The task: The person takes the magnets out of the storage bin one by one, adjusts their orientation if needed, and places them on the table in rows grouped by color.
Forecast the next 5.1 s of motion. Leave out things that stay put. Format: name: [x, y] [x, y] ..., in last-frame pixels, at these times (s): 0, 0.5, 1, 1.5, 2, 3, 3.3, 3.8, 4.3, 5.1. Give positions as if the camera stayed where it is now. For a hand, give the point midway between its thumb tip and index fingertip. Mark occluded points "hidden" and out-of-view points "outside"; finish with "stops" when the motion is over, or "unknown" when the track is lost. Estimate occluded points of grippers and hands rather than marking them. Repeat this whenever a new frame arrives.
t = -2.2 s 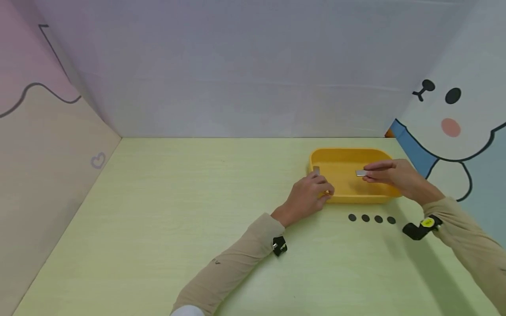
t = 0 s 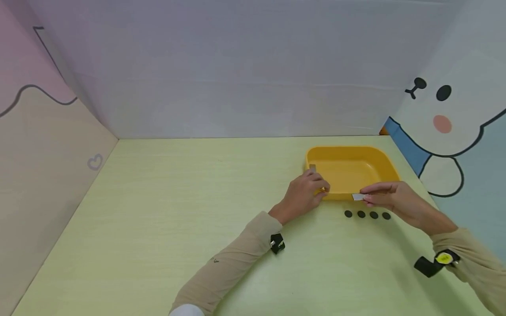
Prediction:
silver rectangular magnet: [359, 197] [359, 204] [357, 212] [355, 219] [355, 227] [355, 233] stops
right hand: [361, 195] [361, 202] [360, 209] [356, 216] [356, 223] [356, 231] [354, 234] [352, 236] [352, 237] [358, 223]

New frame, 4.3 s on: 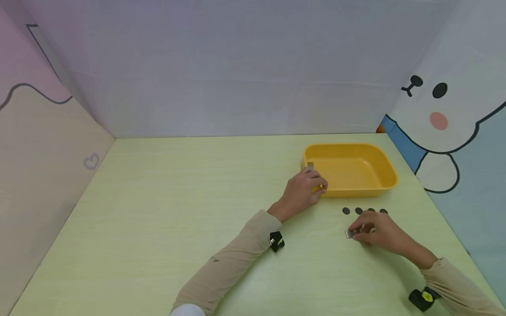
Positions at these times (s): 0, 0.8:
right hand: [350, 234] [356, 221]

